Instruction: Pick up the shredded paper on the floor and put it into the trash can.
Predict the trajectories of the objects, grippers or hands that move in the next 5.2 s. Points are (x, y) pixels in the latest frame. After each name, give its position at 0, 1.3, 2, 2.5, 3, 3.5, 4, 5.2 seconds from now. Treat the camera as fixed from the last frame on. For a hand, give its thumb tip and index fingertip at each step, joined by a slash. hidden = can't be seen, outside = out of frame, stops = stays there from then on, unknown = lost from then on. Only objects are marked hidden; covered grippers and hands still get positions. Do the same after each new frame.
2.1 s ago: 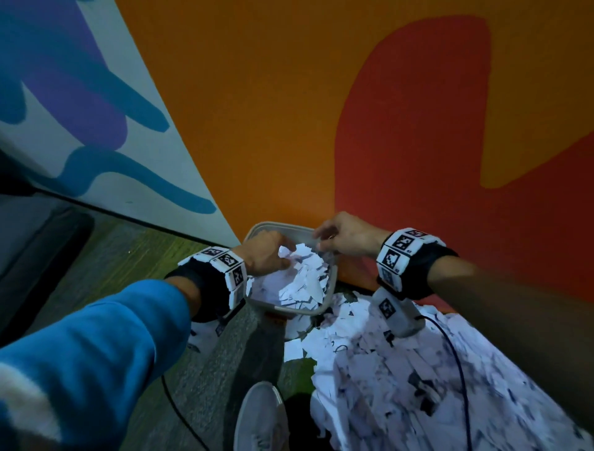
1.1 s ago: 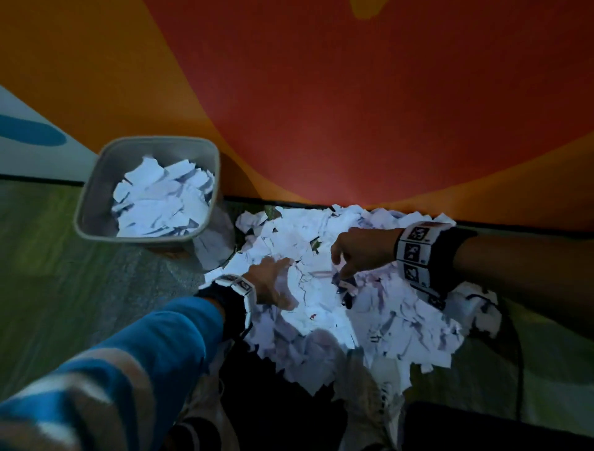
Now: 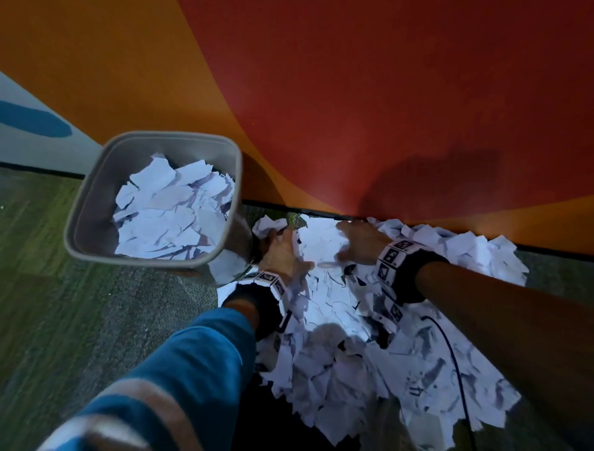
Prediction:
handful of shredded white paper: (290, 240) (217, 138) (105, 182) (130, 194) hidden hidden hidden hidden
handful of shredded white paper: (332, 240) (312, 127) (149, 176) (165, 201) hidden hidden hidden hidden
handful of shredded white paper: hidden hidden hidden hidden hidden hidden (490, 267) (523, 227)
left hand: (316, 266)/(295, 229) (210, 119)/(212, 118) (88, 133)/(81, 130) (126, 223)/(132, 182) (157, 221)/(152, 187) (205, 155)/(207, 133) (454, 277)/(432, 249) (424, 214)/(420, 222)
right hand: (330, 259)/(343, 234) (359, 152)/(370, 143) (115, 182)/(155, 145) (200, 203)/(195, 177) (178, 222)/(191, 207) (274, 183)/(278, 143) (512, 290)/(514, 279) (537, 236)/(526, 218)

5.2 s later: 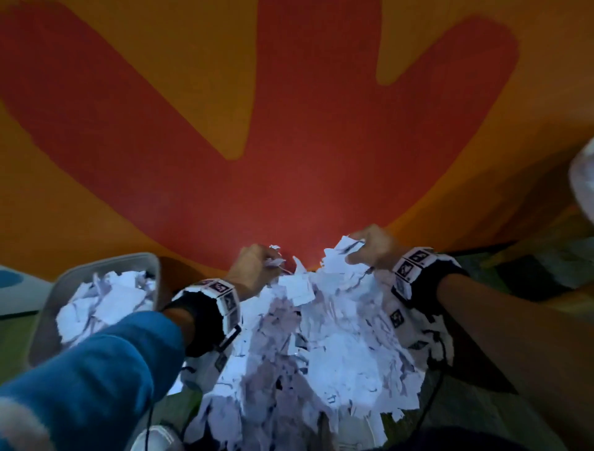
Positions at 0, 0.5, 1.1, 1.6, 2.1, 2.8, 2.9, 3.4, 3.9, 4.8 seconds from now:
handful of shredded white paper: (277, 260) (68, 261) (63, 308) (51, 307) hidden hidden hidden hidden hidden hidden
handful of shredded white paper: (342, 257) (190, 243) (98, 297) (91, 303) hidden hidden hidden hidden hidden hidden
left hand: (281, 267)/(280, 272) (82, 265)/(80, 267) (64, 329)/(76, 320) (46, 307)/(54, 278) (108, 348)/(116, 323) (97, 293)/(108, 266) (125, 278)/(133, 263) (319, 355)/(320, 324) (350, 366)/(360, 332) (324, 316)/(307, 284)
right hand: (350, 260)/(344, 251) (190, 238)/(203, 231) (85, 315)/(109, 282) (97, 293)/(103, 265) (130, 329)/(134, 309) (134, 298)/(131, 272) (165, 292)/(162, 270) (366, 351)/(361, 323) (362, 369)/(359, 329) (337, 317)/(352, 287)

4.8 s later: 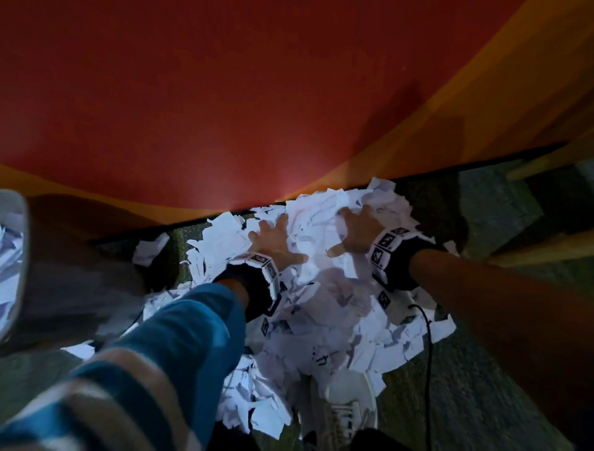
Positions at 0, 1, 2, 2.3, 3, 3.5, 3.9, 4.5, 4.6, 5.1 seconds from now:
handful of shredded white paper: (280, 232) outside outside outside outside hidden hidden hidden hidden hidden
handful of shredded white paper: (343, 228) (91, 166) outside outside outside hidden hidden hidden hidden hidden
handful of shredded white paper: hidden hidden hidden hidden hidden hidden (289, 229) (293, 215) (291, 210) (148, 193)
handful of shredded white paper: hidden hidden hidden hidden hidden hidden (329, 223) (324, 234) (325, 226) (255, 183)
left hand: (308, 256)/(284, 216) outside outside outside outside (178, 225)/(160, 222) (307, 256)/(287, 210) (282, 220)/(289, 215) (275, 213)/(280, 221) (53, 204)/(43, 228)
right hand: (324, 257)/(342, 217) (49, 183)/(61, 150) outside outside outside (247, 226)/(263, 205) (328, 241)/(350, 205) (342, 235)/(345, 227) (346, 227)/(342, 216) (269, 183)/(279, 129)

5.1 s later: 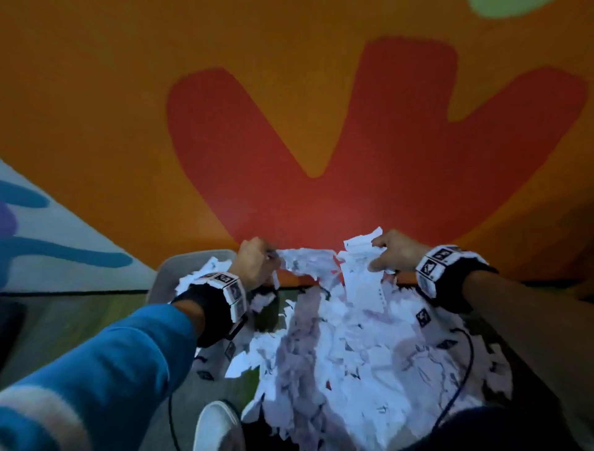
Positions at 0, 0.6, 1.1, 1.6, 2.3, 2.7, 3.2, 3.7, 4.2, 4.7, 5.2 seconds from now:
handful of shredded white paper: (304, 263) (175, 287) (182, 283) (204, 293) (204, 293) (204, 293) (204, 293) hidden hidden hidden hidden
handful of shredded white paper: (363, 267) (200, 273) (185, 283) (191, 286) (191, 286) (191, 286) (191, 286) hidden hidden hidden hidden
handful of shredded white paper: hidden hidden hidden hidden hidden (314, 343) (310, 322) (248, 247) (155, 248) (168, 278) (182, 282)
handful of shredded white paper: hidden hidden hidden hidden hidden (364, 341) (350, 325) (307, 260) (196, 262) (193, 274) (202, 287)
left hand: (277, 261)/(273, 270) (148, 285)/(148, 288) (158, 276)/(160, 277) (180, 276)/(181, 276) (332, 370)/(319, 335) (329, 368)/(328, 328) (305, 329)/(308, 321) (246, 259)/(241, 252) (159, 252)/(145, 250) (168, 280)/(167, 280) (201, 311)/(196, 287)
right hand: (371, 268)/(376, 242) (215, 271)/(219, 257) (191, 291)/(199, 268) (208, 293)/(211, 282) (358, 366)/(368, 326) (352, 368)/(353, 334) (363, 330)/(362, 330) (302, 253)/(307, 254) (200, 256)/(203, 252) (194, 276)/(204, 261) (206, 308)/(212, 282)

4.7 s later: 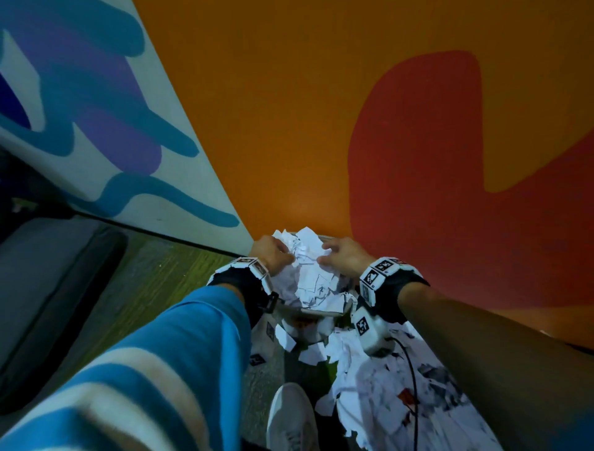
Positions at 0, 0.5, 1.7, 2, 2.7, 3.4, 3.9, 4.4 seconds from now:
handful of shredded white paper: (314, 256) (313, 270) hidden hidden hidden hidden hidden hidden
handful of shredded white paper: hidden hidden hidden hidden (493, 394) (411, 261) (299, 245) (308, 274)
handful of shredded white paper: hidden hidden hidden (530, 382) (538, 401) (499, 272) (334, 246) (335, 276)
left hand: (292, 255)/(288, 255) (311, 294)/(303, 267) (474, 311)/(463, 307) (526, 396)/(512, 364) (503, 401)/(501, 385) (413, 261)/(394, 261) (302, 249)/(290, 238) (317, 249)/(312, 236)
right hand: (318, 259)/(324, 246) (317, 293)/(320, 267) (498, 326)/(511, 324) (551, 398)/(553, 378) (548, 415)/(544, 410) (511, 287)/(527, 283) (341, 257)/(348, 251) (347, 254)/(345, 241)

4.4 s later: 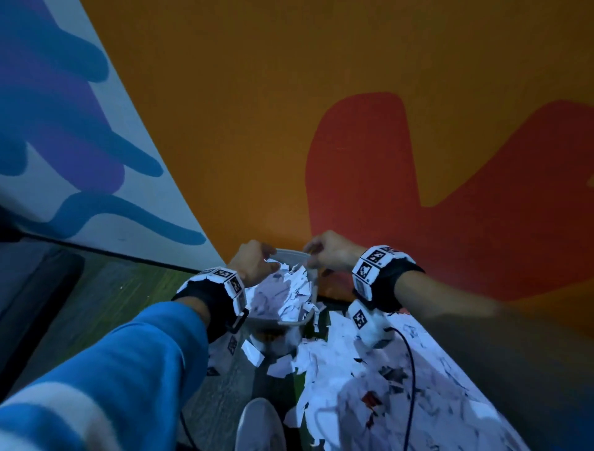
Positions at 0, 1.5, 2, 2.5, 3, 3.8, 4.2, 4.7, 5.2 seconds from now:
handful of shredded white paper: hidden hidden (416, 348) (416, 312) (296, 242) (262, 281) hidden hidden hidden
handful of shredded white paper: hidden (439, 341) (436, 355) (447, 320) (334, 260) (285, 284) hidden hidden hidden
left hand: (278, 262)/(274, 250) (428, 358)/(420, 323) (420, 362)/(422, 347) (414, 316)/(409, 305) (292, 250)/(285, 252) (256, 268)/(256, 257) (347, 267)/(345, 267) (423, 351)/(410, 320) (414, 365)/(403, 325)
right hand: (305, 265)/(304, 253) (442, 359)/(445, 322) (444, 363)/(442, 361) (459, 328)/(463, 324) (348, 268)/(348, 264) (295, 270)/(292, 257) (368, 282)/(359, 269) (459, 371)/(455, 349) (417, 355)/(430, 335)

